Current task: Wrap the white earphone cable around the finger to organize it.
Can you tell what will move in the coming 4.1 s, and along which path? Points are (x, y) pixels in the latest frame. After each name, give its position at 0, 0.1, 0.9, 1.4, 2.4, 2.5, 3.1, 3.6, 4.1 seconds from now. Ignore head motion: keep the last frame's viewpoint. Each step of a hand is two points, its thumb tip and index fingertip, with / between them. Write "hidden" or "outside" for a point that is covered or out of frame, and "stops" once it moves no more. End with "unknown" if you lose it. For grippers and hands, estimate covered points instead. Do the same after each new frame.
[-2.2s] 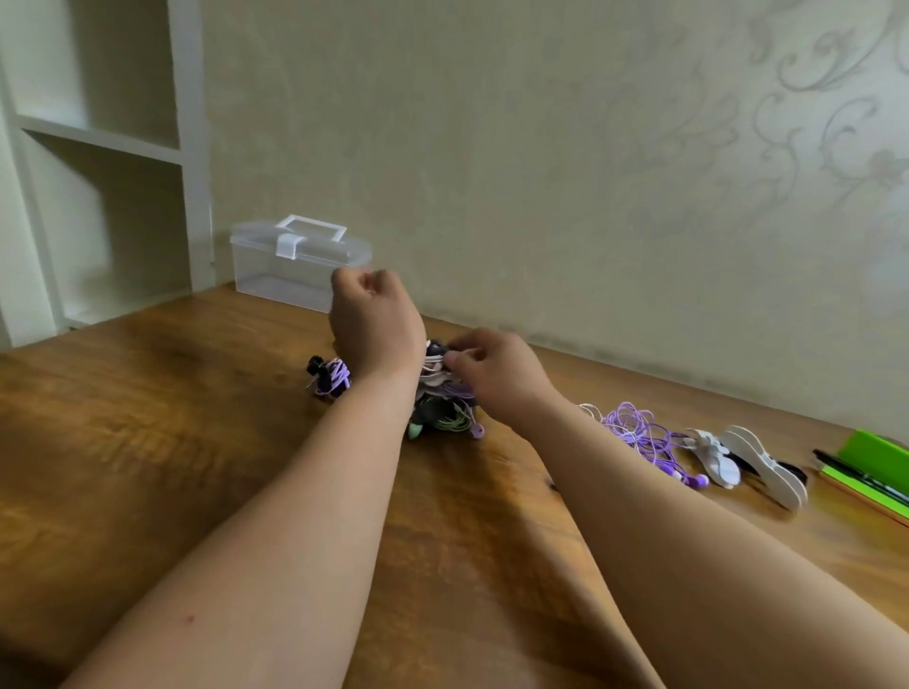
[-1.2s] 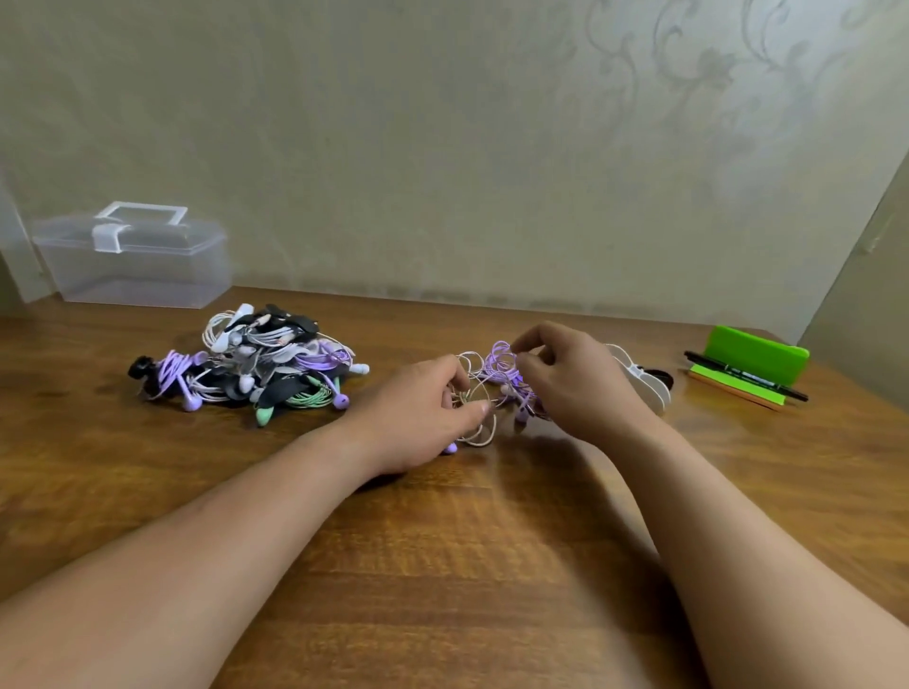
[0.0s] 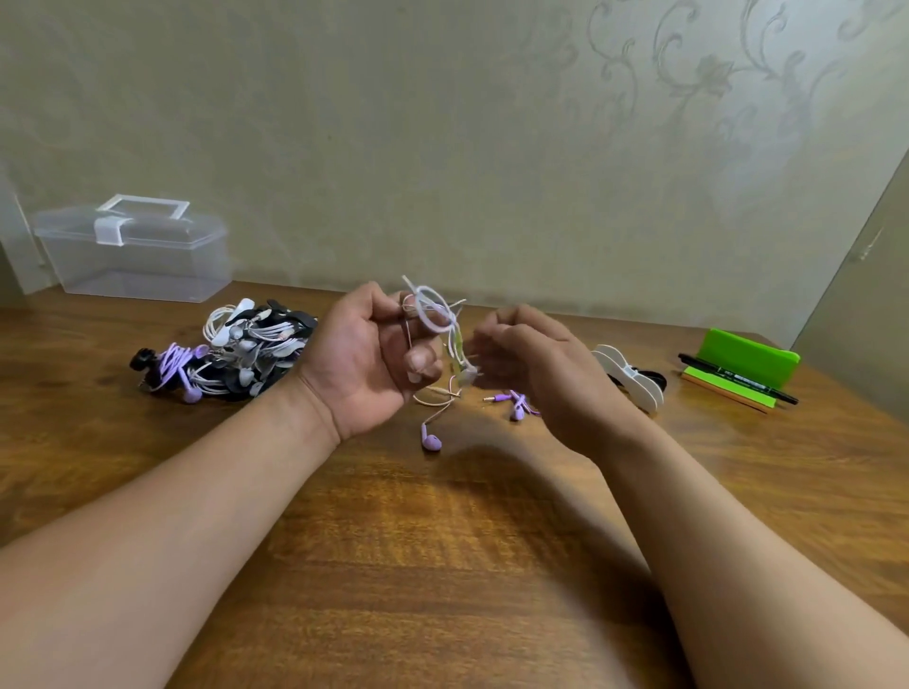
white earphones: (438, 334) (443, 322) (459, 330) (441, 323) (458, 348) (454, 350) (484, 375) (456, 400) (447, 436)
left hand: (405, 310)/(423, 314) (409, 309)/(429, 312) (492, 333)/(477, 362) (453, 305)/(472, 315) (481, 344)/(468, 353) (483, 350)/(467, 362) (429, 333)/(426, 350) (475, 323)/(478, 346) (493, 366)/(476, 383)
right hand: (494, 332)/(478, 340) (484, 347)/(453, 354) (484, 340)/(484, 337) (468, 338)/(468, 319) (477, 356)/(471, 380) (472, 378)/(472, 399) (624, 253)/(643, 286) (557, 271)/(541, 297) (484, 327)/(476, 381)

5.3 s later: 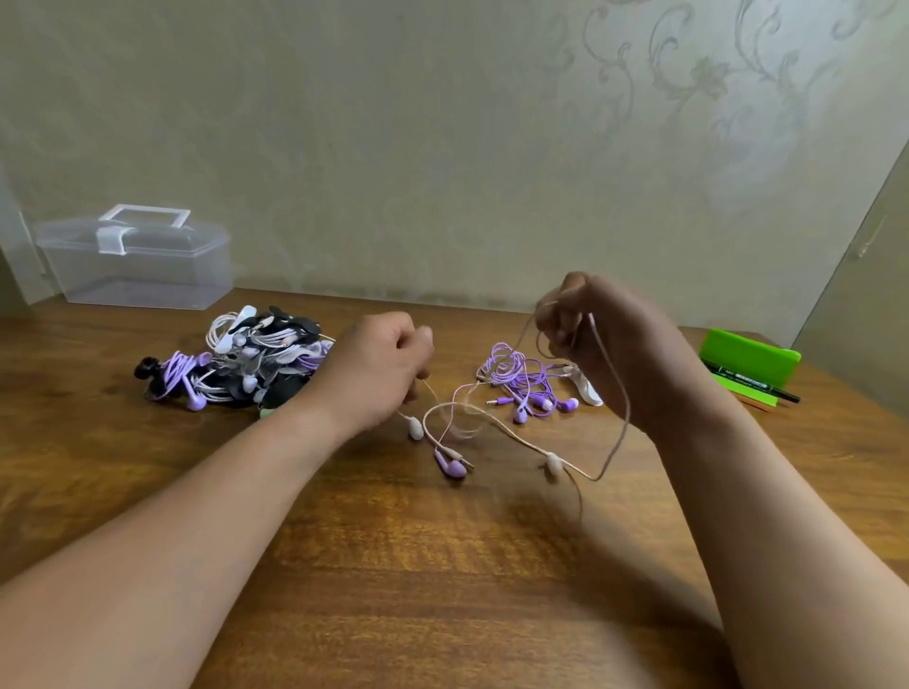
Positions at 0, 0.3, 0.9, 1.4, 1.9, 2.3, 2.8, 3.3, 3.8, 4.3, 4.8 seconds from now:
white earphones: (504, 426) (521, 409) (498, 423) (496, 423) (488, 425) (498, 426) (493, 421) (492, 427) (472, 404) (487, 371) (479, 366)
left hand: (429, 334)/(410, 364) (489, 334)/(510, 340) (481, 357)/(478, 372) (485, 384)/(459, 392) (474, 364)/(455, 383) (471, 346)/(463, 376) (469, 370)/(463, 393) (468, 371)/(460, 390) (456, 376)/(456, 395) (478, 387)/(516, 350) (471, 370)/(518, 347)
right hand: (562, 307)/(569, 331) (529, 306)/(532, 334) (529, 338)/(486, 337) (502, 357)/(515, 391) (489, 338)/(491, 375) (488, 310)/(468, 349) (491, 321)/(475, 351) (497, 342)/(476, 340) (502, 333)/(516, 352) (512, 314)/(521, 340) (505, 335)/(494, 350)

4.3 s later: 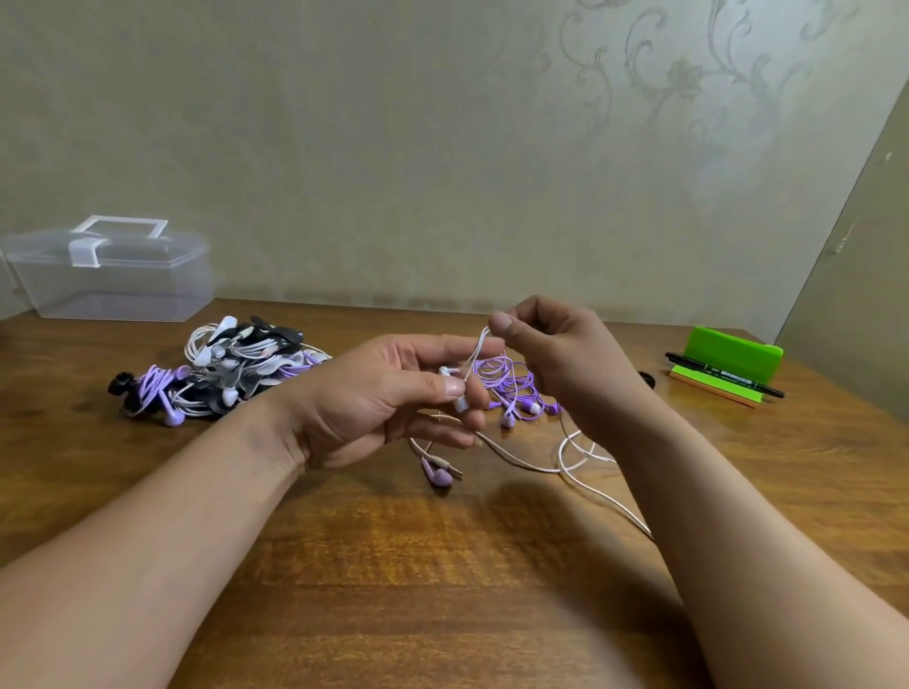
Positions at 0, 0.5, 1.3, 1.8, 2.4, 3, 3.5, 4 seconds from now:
white earphones: (472, 376) (463, 372) (458, 387) (477, 397) (470, 368) (434, 338) (444, 358) (462, 397)
left hand: (462, 393)/(499, 355) (454, 376)/(501, 352) (440, 393)/(483, 378) (489, 399)/(512, 396) (469, 372)/(500, 346) (432, 335)/(455, 301) (422, 371)/(464, 362) (441, 408)/(470, 425)
right hand: (495, 318)/(505, 344) (489, 339)/(479, 355) (476, 334)/(491, 362) (475, 341)/(493, 366) (481, 339)/(470, 368) (450, 363)/(439, 386) (439, 374)/(445, 397) (473, 352)/(477, 351)

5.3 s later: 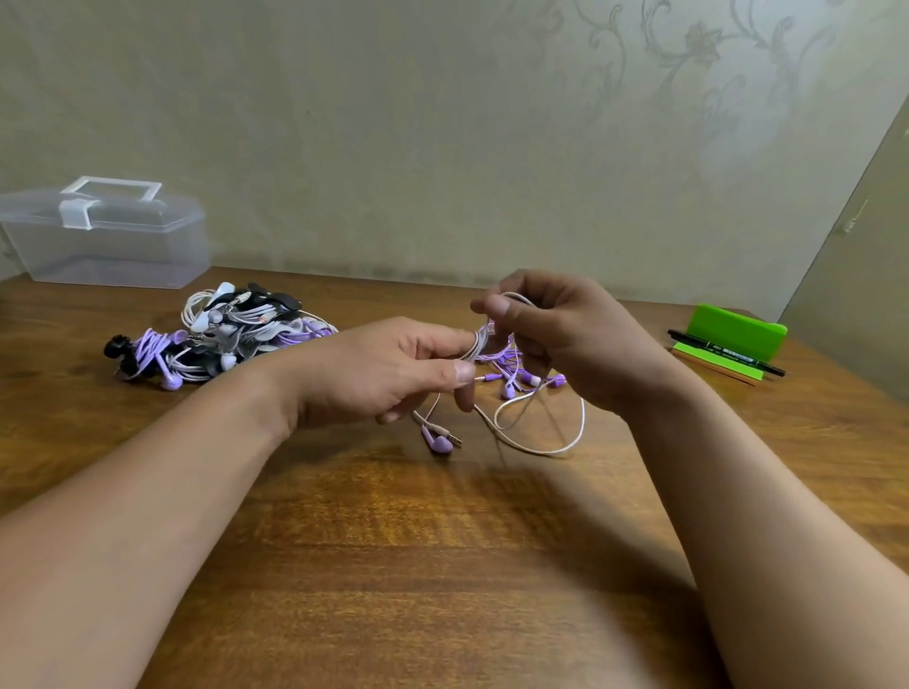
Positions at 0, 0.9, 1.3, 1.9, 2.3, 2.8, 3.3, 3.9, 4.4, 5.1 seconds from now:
white earphones: (477, 348) (456, 355) (452, 283) (444, 296) (426, 290) (462, 336) (470, 363) (434, 302) (452, 344) (430, 290)
left hand: (468, 367)/(473, 398) (449, 360)/(457, 388) (445, 304)/(493, 272) (437, 288)/(466, 268) (430, 299)/(439, 273) (453, 344)/(486, 336) (461, 370)/(487, 378) (435, 299)/(462, 284) (464, 348)/(469, 373) (426, 285)/(456, 268)
right hand: (490, 305)/(482, 316) (472, 322)/(488, 330) (465, 296)/(455, 336) (440, 345)/(436, 377) (419, 349)/(423, 379) (467, 321)/(478, 329) (484, 318)/(485, 314) (459, 320)/(448, 340) (462, 324)/(483, 350) (450, 333)/(431, 351)

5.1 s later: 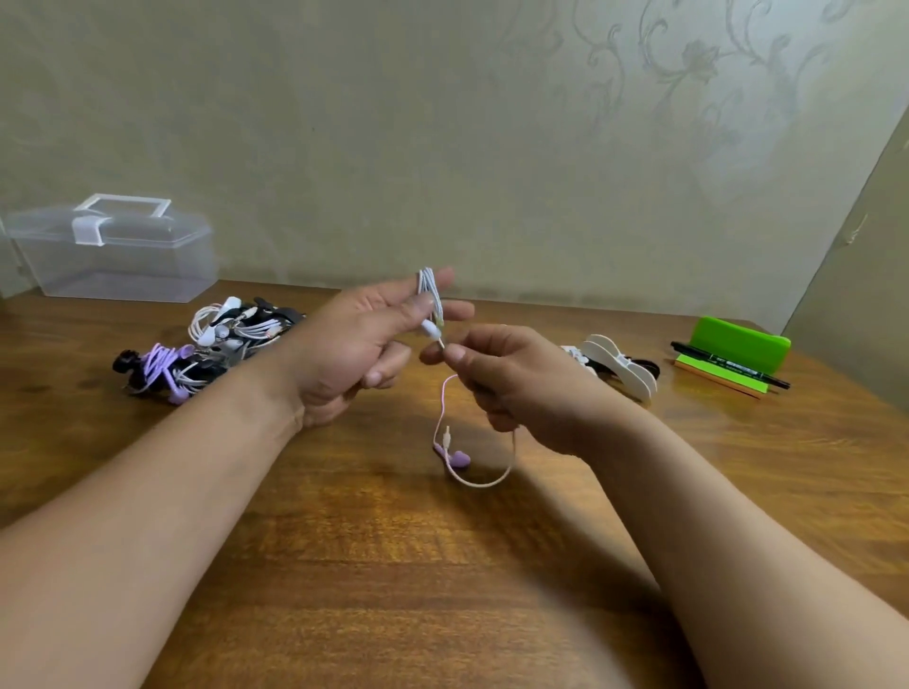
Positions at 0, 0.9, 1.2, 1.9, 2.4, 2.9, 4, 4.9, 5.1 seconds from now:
white earphones: (430, 305) (466, 327) (423, 294) (431, 342) (455, 381) (443, 315) (450, 354) (460, 362) (457, 358)
left hand: (427, 301)/(456, 284) (460, 324)/(501, 312) (422, 285)/(447, 276) (429, 334)/(455, 335) (454, 375)/(476, 401) (442, 313)/(468, 335) (449, 307)/(456, 339) (458, 331)/(456, 350) (453, 327)/(452, 347)
right hand: (451, 348)/(432, 366) (465, 321)/(476, 338) (441, 345)/(429, 367) (488, 365)/(474, 367) (490, 334)/(476, 328) (457, 327)/(451, 340) (467, 319)/(455, 330) (579, 355)/(595, 351) (568, 362)/(586, 369)

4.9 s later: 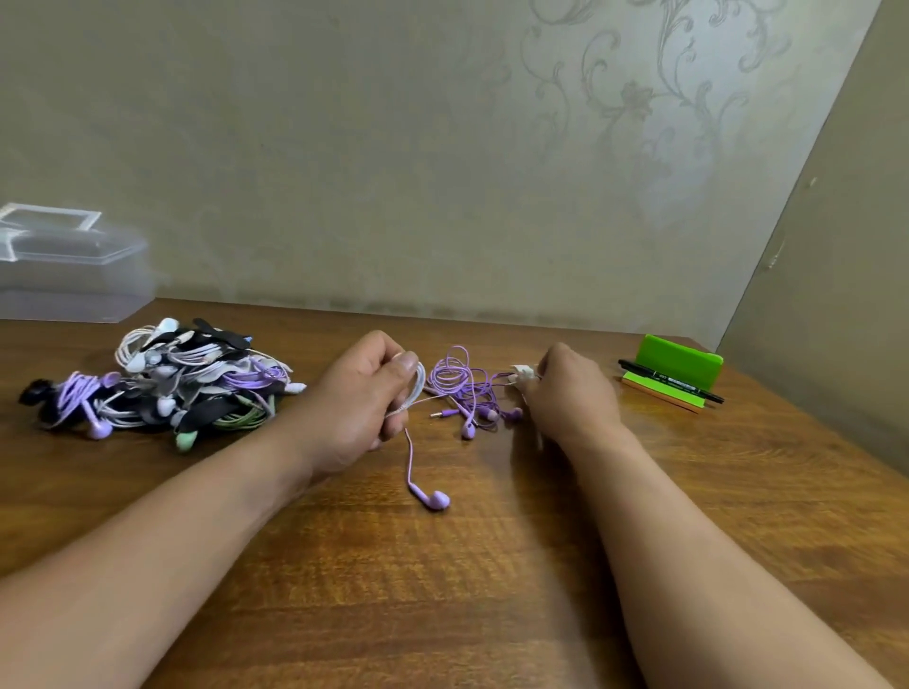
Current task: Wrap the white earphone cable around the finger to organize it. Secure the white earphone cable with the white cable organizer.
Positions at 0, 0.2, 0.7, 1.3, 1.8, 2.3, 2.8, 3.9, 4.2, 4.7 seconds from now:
white earphones: (412, 386) (409, 382) (397, 373) (383, 326) (414, 329) (380, 357) (386, 393) (383, 381) (386, 392) (384, 390)
white cable organizer: hidden hidden (545, 389) (406, 363) (429, 366) (372, 329) (379, 351) (394, 338) (396, 344) (385, 359)
left hand: (410, 355)/(408, 374) (404, 351)/(404, 371) (388, 343)/(389, 362) (372, 310)/(378, 330) (406, 320)/(405, 338) (386, 337)/(386, 338) (387, 373)/(419, 359) (374, 339)/(377, 363) (383, 345)/(383, 371) (376, 365)/(391, 369)
right hand: (532, 374)/(547, 371) (522, 382)/(539, 388) (539, 364)/(547, 394) (409, 343)/(398, 367) (429, 336)/(422, 378) (408, 365)/(386, 323) (401, 354)/(411, 365) (413, 355)/(414, 346) (416, 360)/(416, 353) (401, 375)/(407, 364)

